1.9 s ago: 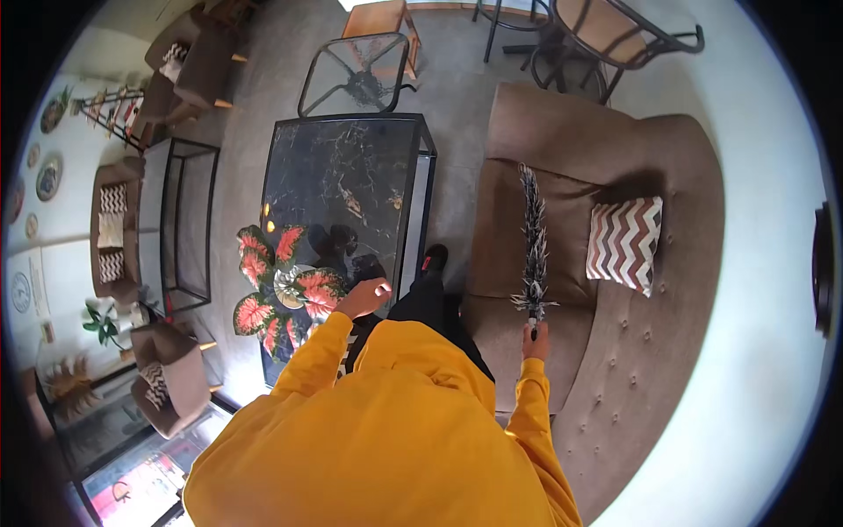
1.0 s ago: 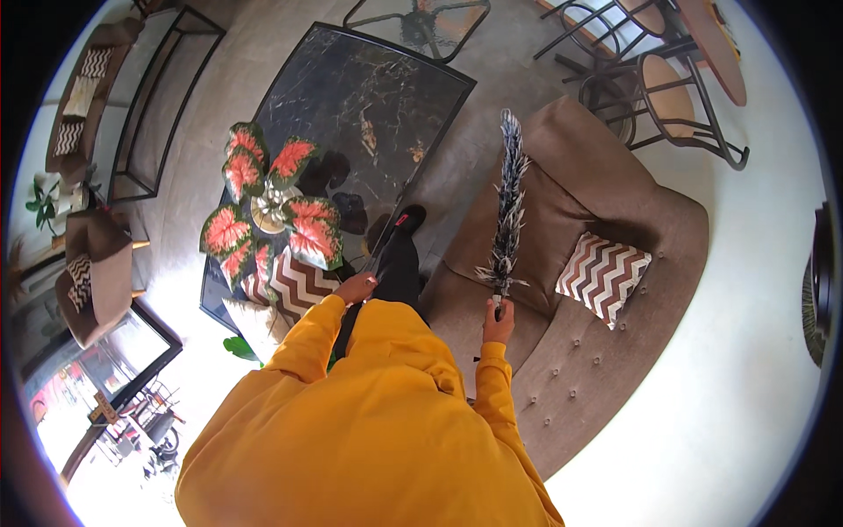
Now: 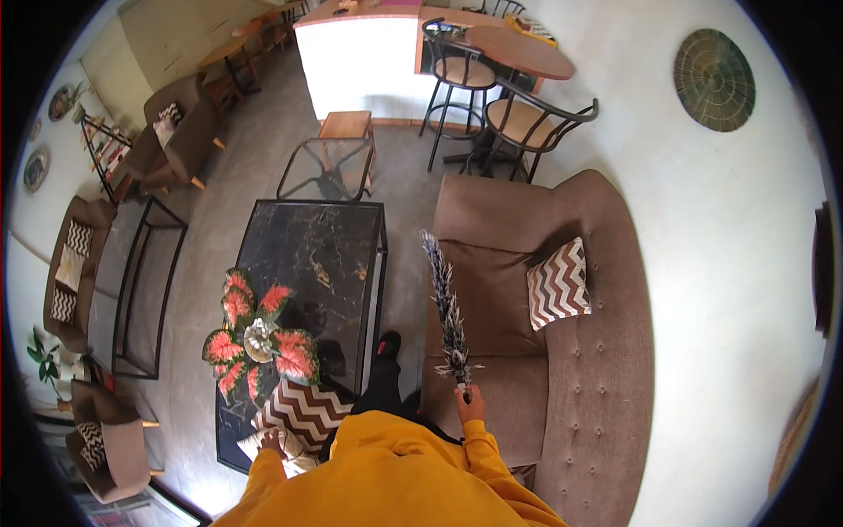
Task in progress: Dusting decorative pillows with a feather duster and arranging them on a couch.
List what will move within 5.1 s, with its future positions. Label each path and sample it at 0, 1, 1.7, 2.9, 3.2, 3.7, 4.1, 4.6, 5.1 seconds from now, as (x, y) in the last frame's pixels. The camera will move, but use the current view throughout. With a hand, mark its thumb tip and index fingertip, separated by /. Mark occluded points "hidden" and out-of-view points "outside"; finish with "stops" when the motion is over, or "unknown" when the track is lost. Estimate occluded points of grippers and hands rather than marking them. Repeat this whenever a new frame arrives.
black and gray feather duster: (448, 314) (446, 311) (476, 269) (623, 313) (580, 275) (727, 279) (568, 180) (712, 293) (713, 339)
beige pillow with black geometric lines: (279, 451) (260, 462) (242, 439) (458, 370) (451, 343) (405, 214) (451, 88) (436, 93) (391, 81)
left hand: (289, 462)/(276, 430) (258, 448)/(259, 439) (239, 408)/(251, 394) (397, 357)/(396, 338) (393, 308)/(383, 305) (365, 152)/(365, 160) (335, 18)/(361, 30) (348, 7)/(373, 12) (276, 9)/(315, 11)
right hand: (458, 390)/(467, 387) (446, 386)/(454, 385) (445, 378)/(451, 378) (528, 389)/(513, 393) (542, 356)/(522, 366) (574, 368)/(557, 360) (462, 358)/(449, 366) (505, 360)/(474, 364) (556, 347)/(516, 356)

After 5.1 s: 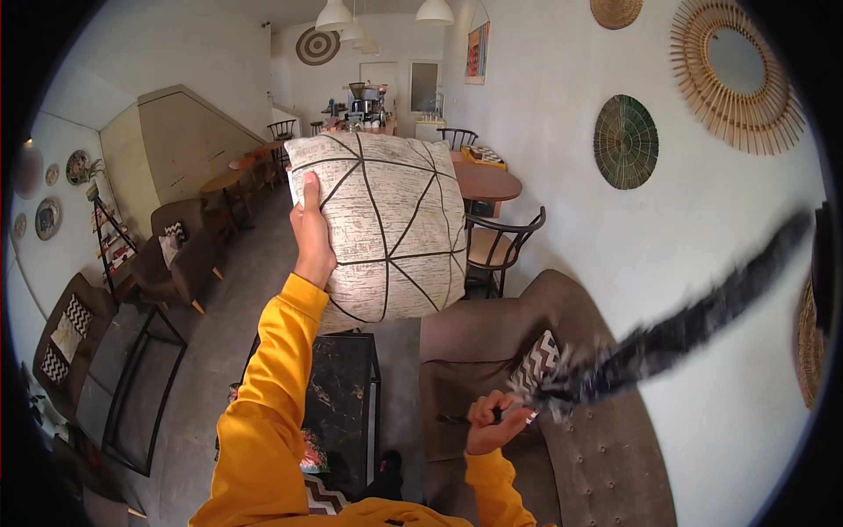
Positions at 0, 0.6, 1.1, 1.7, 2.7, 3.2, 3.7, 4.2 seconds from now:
black and gray feather duster: (663, 345) (531, 310) (464, 293) (486, 284) (576, 313) (609, 331) (589, 345) (411, 316)
beige pillow with black geometric lines: (382, 231) (376, 222) (364, 222) (341, 238) (352, 258) (373, 244) (388, 271) (397, 291)
left hand: (311, 176)/(332, 178) (285, 164)/(312, 158) (265, 167)/(293, 156) (273, 175)/(294, 168) (288, 195)/(308, 192) (299, 211)/(315, 207) (326, 222)/(342, 224) (370, 235)/(375, 238)
right hand: (527, 401)/(497, 415) (477, 404)/(469, 413) (465, 409)/(465, 421) (483, 399)/(483, 415) (506, 399)/(480, 410) (508, 405)/(477, 412) (472, 426)/(445, 437) (414, 433)/(405, 453)

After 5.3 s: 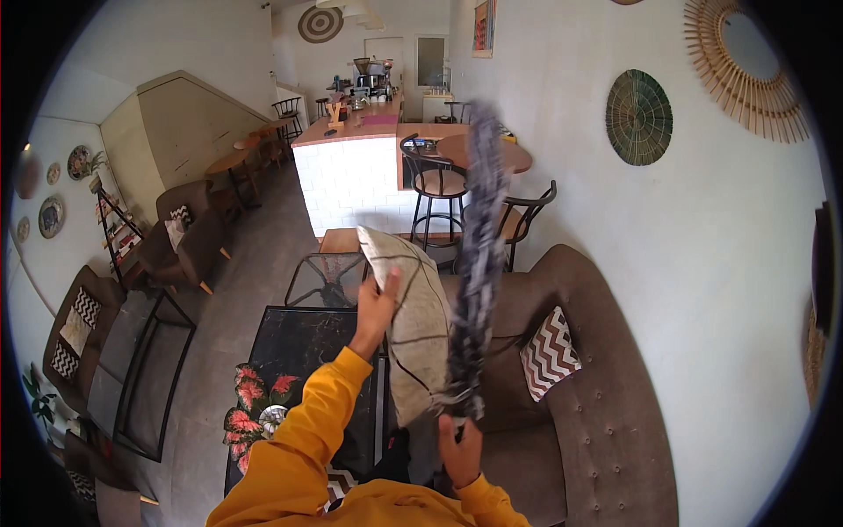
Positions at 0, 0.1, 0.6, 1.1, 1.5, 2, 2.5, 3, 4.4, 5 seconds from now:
black and gray feather duster: (479, 270) (518, 258) (431, 293) (565, 263) (543, 279) (483, 281) (476, 289) (586, 314) (618, 336) (507, 317)
beige pillow with black geometric lines: (415, 323) (428, 346) (439, 421) (441, 409) (431, 405) (388, 308) (403, 266) (396, 279) (382, 275) (395, 275)
left hand: (397, 273)/(399, 285) (418, 304)/(415, 315) (445, 391)/(442, 392) (382, 378)/(404, 385) (365, 371)/(382, 376) (345, 272)/(351, 278) (357, 226)/(368, 232) (333, 236)/(353, 237) (317, 235)/(335, 234) (337, 223)/(354, 223)
right hand: (443, 417)/(448, 426) (455, 402)/(465, 402) (435, 423)/(461, 407) (478, 414)/(479, 386) (531, 380)/(527, 389) (463, 412)/(460, 418) (443, 424)/(438, 438) (506, 411)/(491, 421) (511, 417)/(480, 427) (470, 419)/(453, 432)

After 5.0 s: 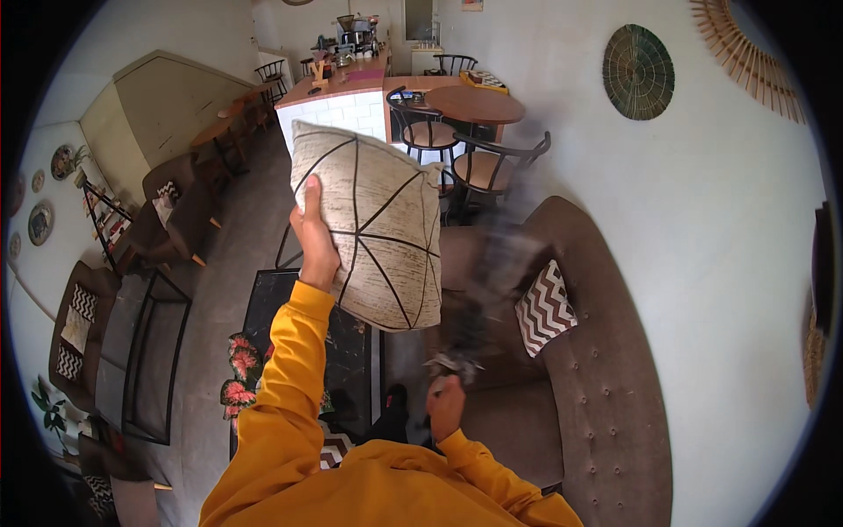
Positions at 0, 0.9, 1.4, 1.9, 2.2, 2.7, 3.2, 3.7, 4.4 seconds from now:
black and gray feather duster: (494, 270) (563, 264) (568, 245) (515, 293) (630, 307) (570, 276) (459, 268) (390, 279) (546, 261)
beige pillow with black geometric lines: (373, 229) (373, 242) (374, 288) (367, 332) (377, 258) (389, 222) (384, 216) (369, 214) (407, 251)
left hand: (308, 180)/(327, 179) (323, 190)/(334, 187) (355, 235)/(356, 245) (366, 288)/(360, 288) (354, 211)/(356, 212) (341, 165)/(358, 168) (333, 164)/(344, 169) (343, 163)/(350, 168) (381, 193)/(392, 197)
right hand: (459, 379)/(443, 393) (450, 379)/(435, 385) (496, 367)/(474, 375) (498, 390)/(479, 405) (490, 385)/(460, 392) (455, 395)/(432, 408) (444, 403)/(425, 423) (429, 396)/(418, 412) (489, 360)/(464, 373)

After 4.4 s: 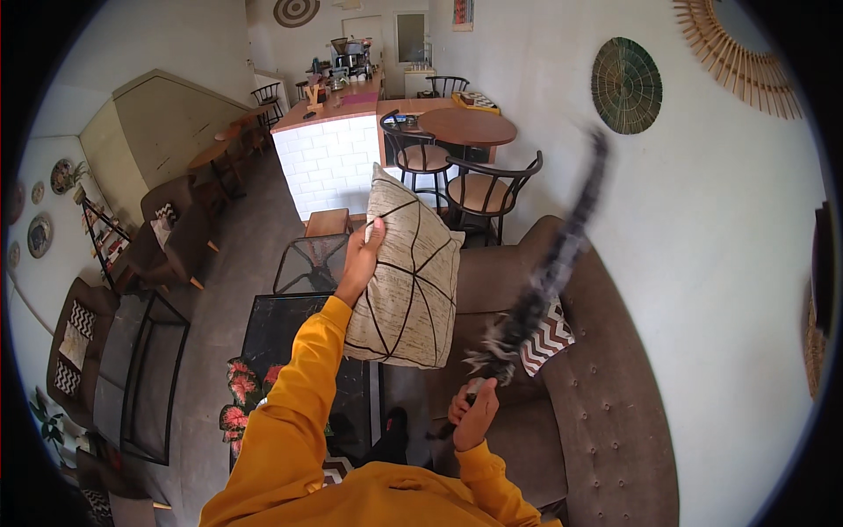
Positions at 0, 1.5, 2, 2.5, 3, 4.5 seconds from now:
black and gray feather duster: (547, 283) (525, 320) (521, 309) (439, 301) (453, 295) (441, 247)
beige pillow with black geometric lines: (408, 277) (397, 278) (407, 399) (412, 422) (434, 423) (389, 243)
left hand: (382, 219)/(393, 223) (362, 226)/(379, 234) (409, 388)/(412, 383) (399, 426)/(398, 404) (421, 435)/(420, 408) (381, 248)/(379, 232)
right hand: (490, 383)/(466, 396) (488, 399)/(470, 417) (480, 395)/(488, 396) (452, 425)/(463, 430) (460, 414)/(472, 424) (470, 332)/(473, 353)

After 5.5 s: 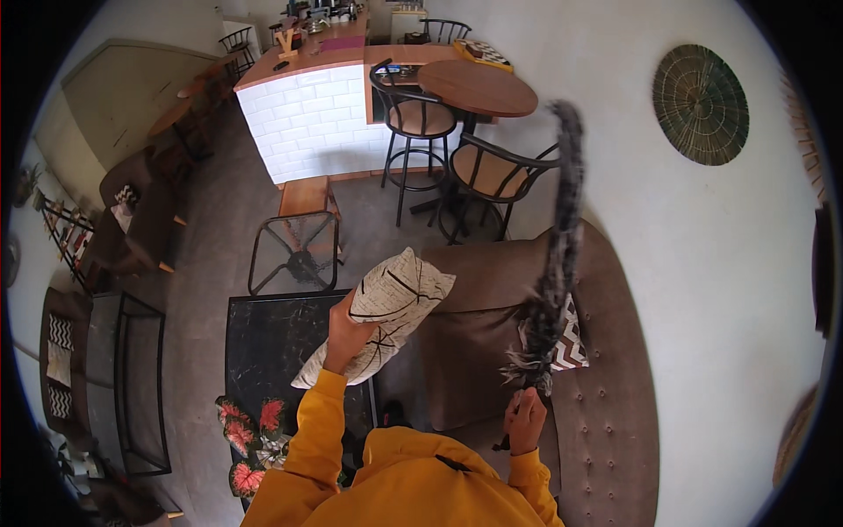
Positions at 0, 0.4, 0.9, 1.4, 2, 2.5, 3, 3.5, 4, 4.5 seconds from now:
black and gray feather duster: (557, 270) (570, 253) (536, 292) (552, 262) (532, 269) (425, 241) (450, 307) (471, 290) (530, 292) (566, 299)
beige pillow with black geometric lines: (386, 311) (381, 309) (374, 309) (417, 353) (408, 374) (440, 394) (402, 308) (397, 317) (394, 333) (403, 331)
left hand: (380, 315)/(374, 287) (373, 315)/(365, 286) (351, 317)/(343, 287) (358, 378)/(348, 338) (357, 384)/(331, 333) (436, 394)/(432, 356) (400, 317)/(389, 289) (386, 315)/(377, 289) (379, 322)/(373, 299) (374, 325)/(367, 299)
right hand: (527, 390)/(514, 408) (517, 398)/(502, 416) (499, 405)/(494, 413) (496, 368)/(502, 373) (497, 371)/(498, 379) (468, 380)/(477, 380) (485, 414)/(491, 428) (498, 408)/(501, 419) (526, 397)/(521, 413) (525, 398)/(516, 418)

